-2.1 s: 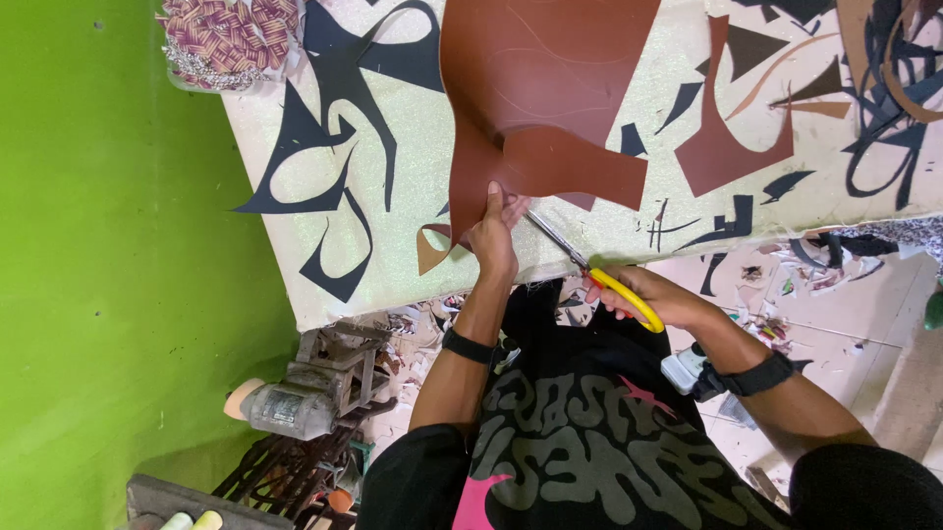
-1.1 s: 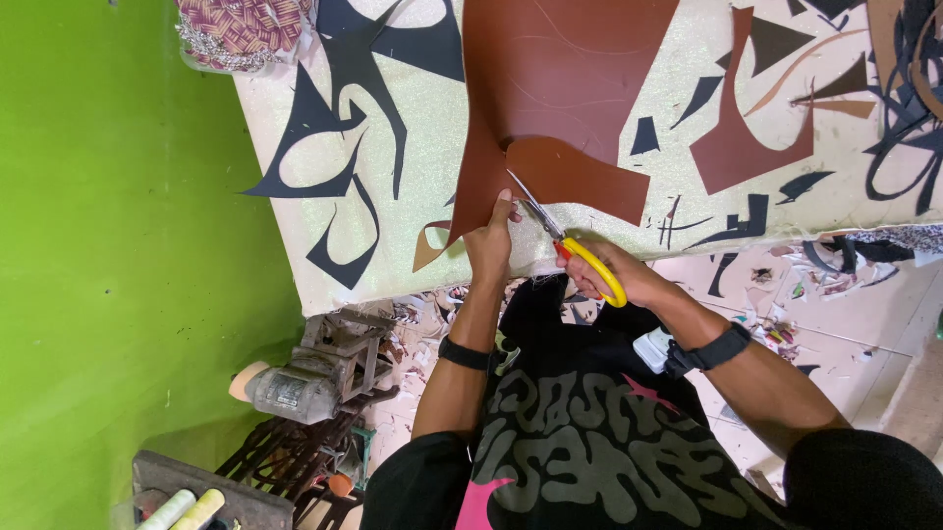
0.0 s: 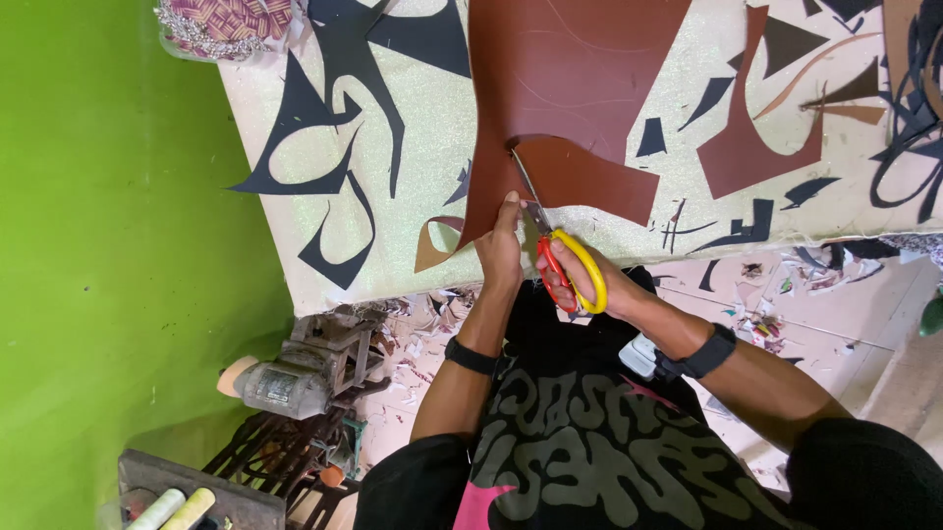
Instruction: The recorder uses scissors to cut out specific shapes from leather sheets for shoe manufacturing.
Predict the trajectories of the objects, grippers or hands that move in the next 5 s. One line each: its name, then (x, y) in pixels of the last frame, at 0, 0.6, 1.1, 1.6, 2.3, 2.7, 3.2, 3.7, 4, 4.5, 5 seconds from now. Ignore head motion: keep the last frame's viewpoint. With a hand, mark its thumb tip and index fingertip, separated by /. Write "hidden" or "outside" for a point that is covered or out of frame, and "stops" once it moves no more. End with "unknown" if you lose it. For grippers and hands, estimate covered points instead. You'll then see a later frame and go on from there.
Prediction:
scissors with yellow and red handles: (548, 236) (542, 230) (534, 224) (542, 228) (697, 241) (805, 235) outside outside outside (751, 403) (682, 391)
large brown leather sheet: (561, 82) (554, 93) (552, 96) (530, 105) (547, 94) stops
rounded brown leather piece: hidden hidden hidden hidden (564, 190) (656, 210) (896, 284) outside (643, 228) (443, 238) (400, 238)
left hand: (513, 199)/(518, 199) (513, 203)/(518, 205) (513, 204)/(517, 206) (484, 198)/(486, 201) (526, 200)/(514, 197) (563, 219)/(554, 213) (737, 345)/(718, 278) (878, 421)/(941, 345) (750, 348)/(660, 208) (615, 315)/(582, 225) (606, 319)/(573, 278)
right hand: (557, 239)/(542, 266) (551, 234)/(538, 263) (542, 228)/(528, 256) (551, 233)/(543, 259) (696, 255)/(677, 259) (768, 271)/(772, 235) outside outside outside outside/(658, 315) outside/(602, 307)

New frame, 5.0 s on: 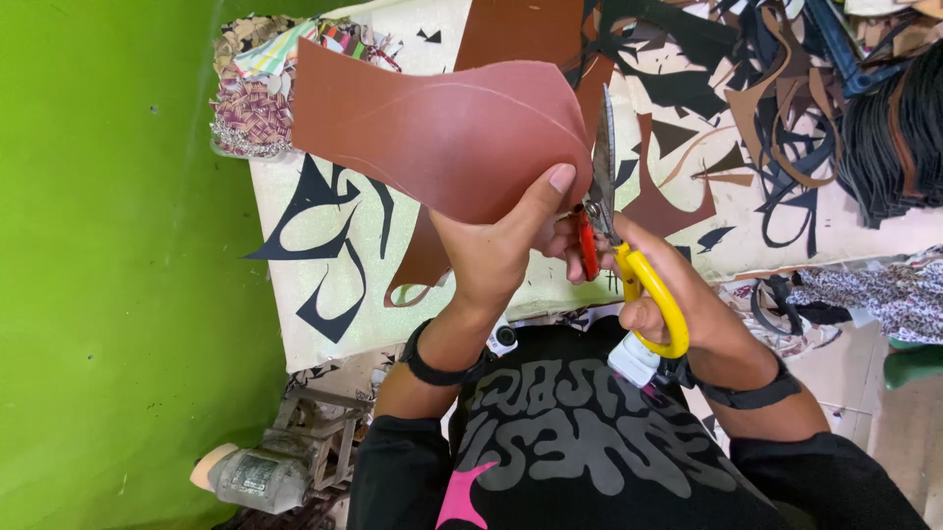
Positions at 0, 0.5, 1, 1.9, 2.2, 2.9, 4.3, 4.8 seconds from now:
scissors with yellow and red handles: (613, 240) (601, 238) (596, 238) (597, 238) (600, 242) (602, 249) (610, 263) (618, 266)
rounded brown leather piece: (449, 132) (422, 133) (430, 138) (434, 138) (448, 144) (447, 148) (467, 151) (478, 151)
left hand: (555, 171)/(537, 158) (548, 168)/(541, 162) (550, 175)/(546, 173) (553, 187)/(549, 189) (560, 180)/(558, 178) (553, 185)/(544, 173) (572, 208)/(562, 199) (575, 219)/(569, 210)
right hand: (640, 329)/(565, 228) (591, 290)/(559, 236) (607, 302)/(554, 231) (587, 317)/(564, 223) (582, 302)/(566, 239) (631, 343)/(574, 254) (624, 339)/(580, 265) (628, 329)/(586, 272)

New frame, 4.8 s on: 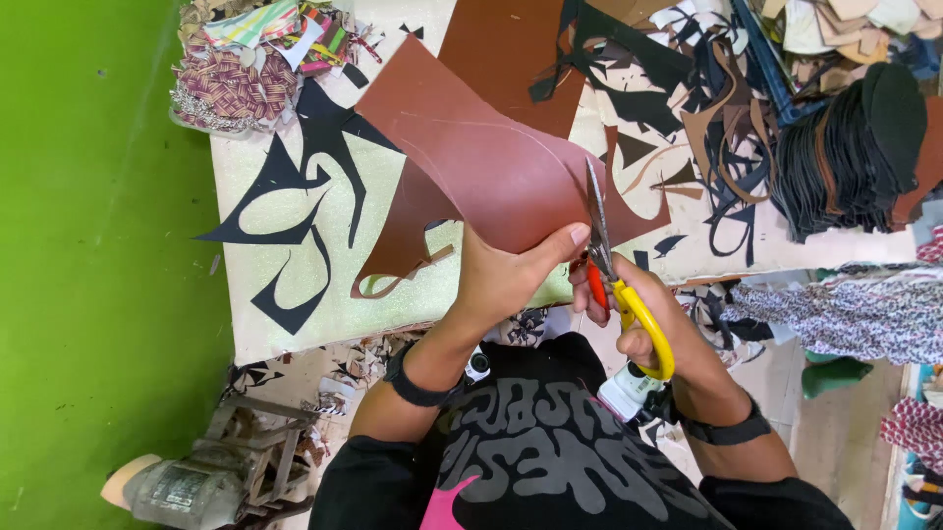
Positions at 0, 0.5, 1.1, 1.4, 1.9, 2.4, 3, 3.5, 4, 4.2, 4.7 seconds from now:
scissors with yellow and red handles: (611, 275) (606, 270) (599, 269) (599, 270) (623, 275) (631, 277) (625, 277) (626, 276) (620, 272) stops
rounded brown leather piece: (483, 155) (479, 159) (470, 152) (474, 150) (514, 150) (530, 157) (526, 163) (536, 172) (532, 162) stops
left hand: (576, 227)/(569, 218) (572, 234)/(564, 219) (549, 211)/(547, 203) (554, 213)/(552, 203) (585, 220)/(582, 212) (598, 231)/(594, 220) (592, 238)/(588, 232) (596, 249)/(590, 237) (572, 212)/(568, 199) (566, 211)/(563, 198) (574, 213)/(568, 198)
right hand: (626, 336)/(576, 281) (629, 332)/(574, 282) (588, 289)/(572, 275) (632, 338)/(568, 279) (644, 338)/(586, 276) (653, 343)/(592, 272) (639, 333)/(593, 276) (647, 326)/(591, 267) (629, 325)/(589, 272) (627, 325)/(591, 274) (642, 323)/(587, 275)

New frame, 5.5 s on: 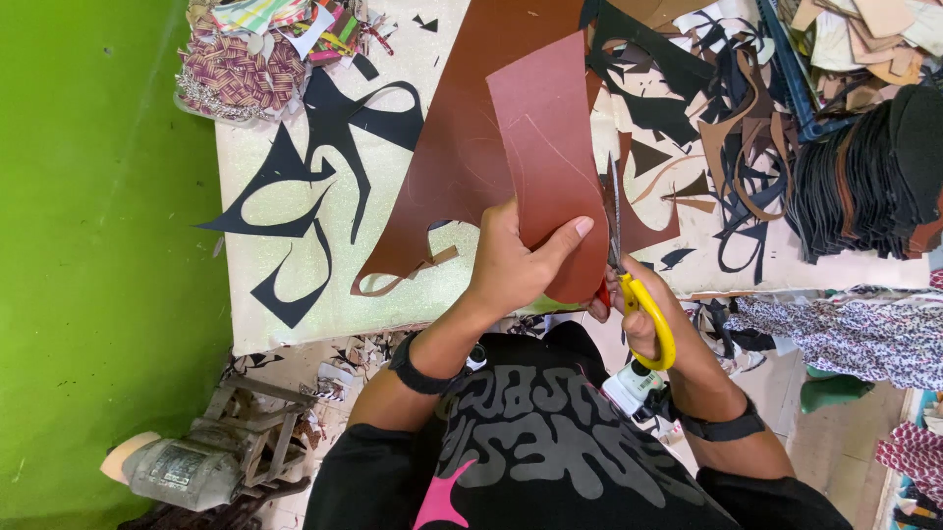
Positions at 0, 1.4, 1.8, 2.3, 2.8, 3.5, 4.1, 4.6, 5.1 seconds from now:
scissors with yellow and red handles: (622, 274) (616, 273) (614, 274) (610, 275) (603, 278) stops
rounded brown leather piece: (553, 168) (559, 194) (562, 202) (553, 211) (551, 222) (551, 230) (554, 244) (555, 243) (556, 256)
left hand: (584, 223)/(582, 208) (576, 244)/(573, 223) (573, 253)/(570, 232) (571, 258)/(565, 234) (560, 228)/(562, 223) (561, 234)/(566, 229) (566, 244)/(567, 238) (547, 216)/(559, 217) (552, 220)/(559, 226)
right hand: (646, 327)/(595, 286) (617, 258)/(596, 282) (633, 326)/(577, 269) (641, 327)/(571, 278) (633, 333)/(573, 277) (595, 280)/(581, 293) (618, 318)/(576, 289) (611, 333)/(570, 286) (597, 312)/(573, 272)

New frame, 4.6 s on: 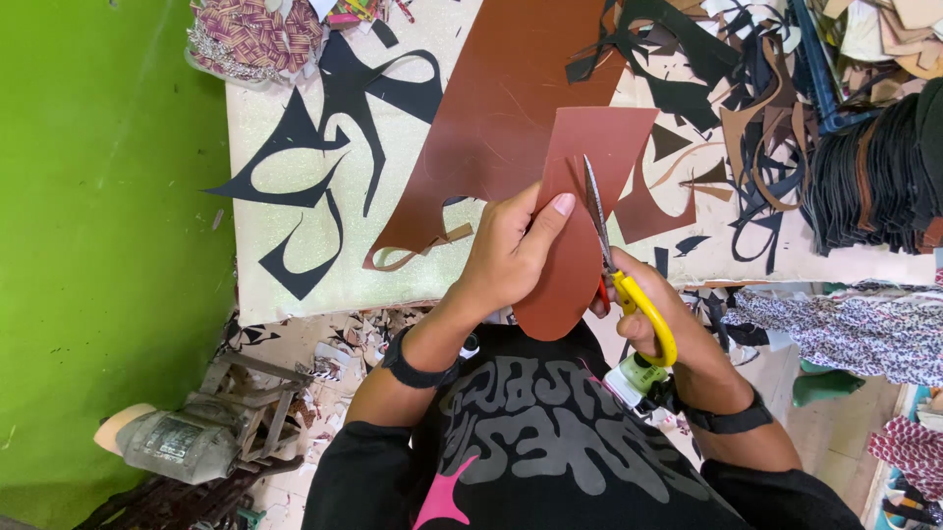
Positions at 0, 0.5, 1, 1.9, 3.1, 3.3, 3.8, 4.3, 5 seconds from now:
scissors with yellow and red handles: (614, 272) (614, 273) (614, 272) (613, 266) (614, 260) (615, 260) (625, 253) (678, 256) (747, 245)
rounded brown leather piece: (572, 231) (572, 244) (573, 252) (574, 260) (578, 269) (577, 271) (587, 275) (644, 295) (737, 302)
left hand: (566, 202)/(577, 204) (571, 207)/(577, 213) (575, 210)/(579, 220) (576, 215)/(587, 228) (583, 204)/(577, 229) (585, 205)/(577, 231) (599, 208)/(593, 229) (658, 226)/(645, 251) (749, 234)/(731, 252)
right hand: (624, 326)/(580, 276) (607, 304)/(583, 262) (631, 324)/(572, 255) (630, 312)/(570, 250) (632, 315)/(575, 236) (633, 313)/(578, 240) (645, 306)/(588, 234) (700, 311)/(629, 235) (762, 293)/(699, 226)

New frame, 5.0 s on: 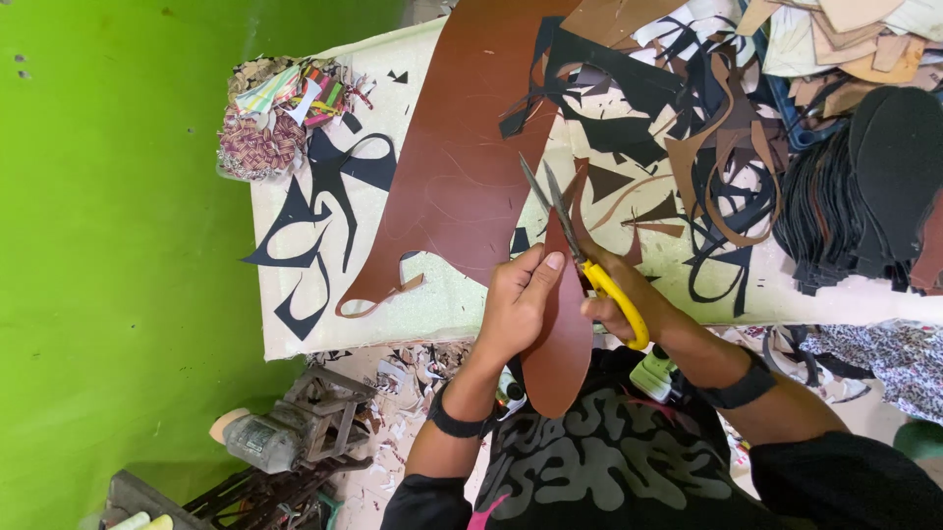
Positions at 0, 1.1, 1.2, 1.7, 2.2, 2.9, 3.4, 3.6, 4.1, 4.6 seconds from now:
scissors with yellow and red handles: (584, 264) (568, 249) (564, 246) (459, 203) (432, 162) (435, 233) (384, 285) (372, 282) stops
rounded brown leather piece: (560, 321) (416, 244) (398, 237) (394, 218) (379, 210) (286, 186) (242, 214) (242, 221) (256, 230) (267, 244)
left hand: (556, 255)/(561, 273) (377, 252)/(373, 242) (357, 251)/(360, 240) (355, 247)/(358, 243) (340, 275)/(365, 265) (330, 220)/(331, 203) (290, 215)/(288, 204) (302, 217)/(313, 209) (316, 222)/(330, 218) (332, 234)/(345, 237)
right hand: (579, 311)/(554, 248) (568, 269)/(587, 247) (561, 264)/(572, 254) (435, 227)/(443, 211) (407, 201)/(412, 170) (410, 270)/(429, 224) (359, 334)/(382, 262) (346, 329)/(374, 257) (333, 322)/(367, 267) (333, 328)/(370, 278)

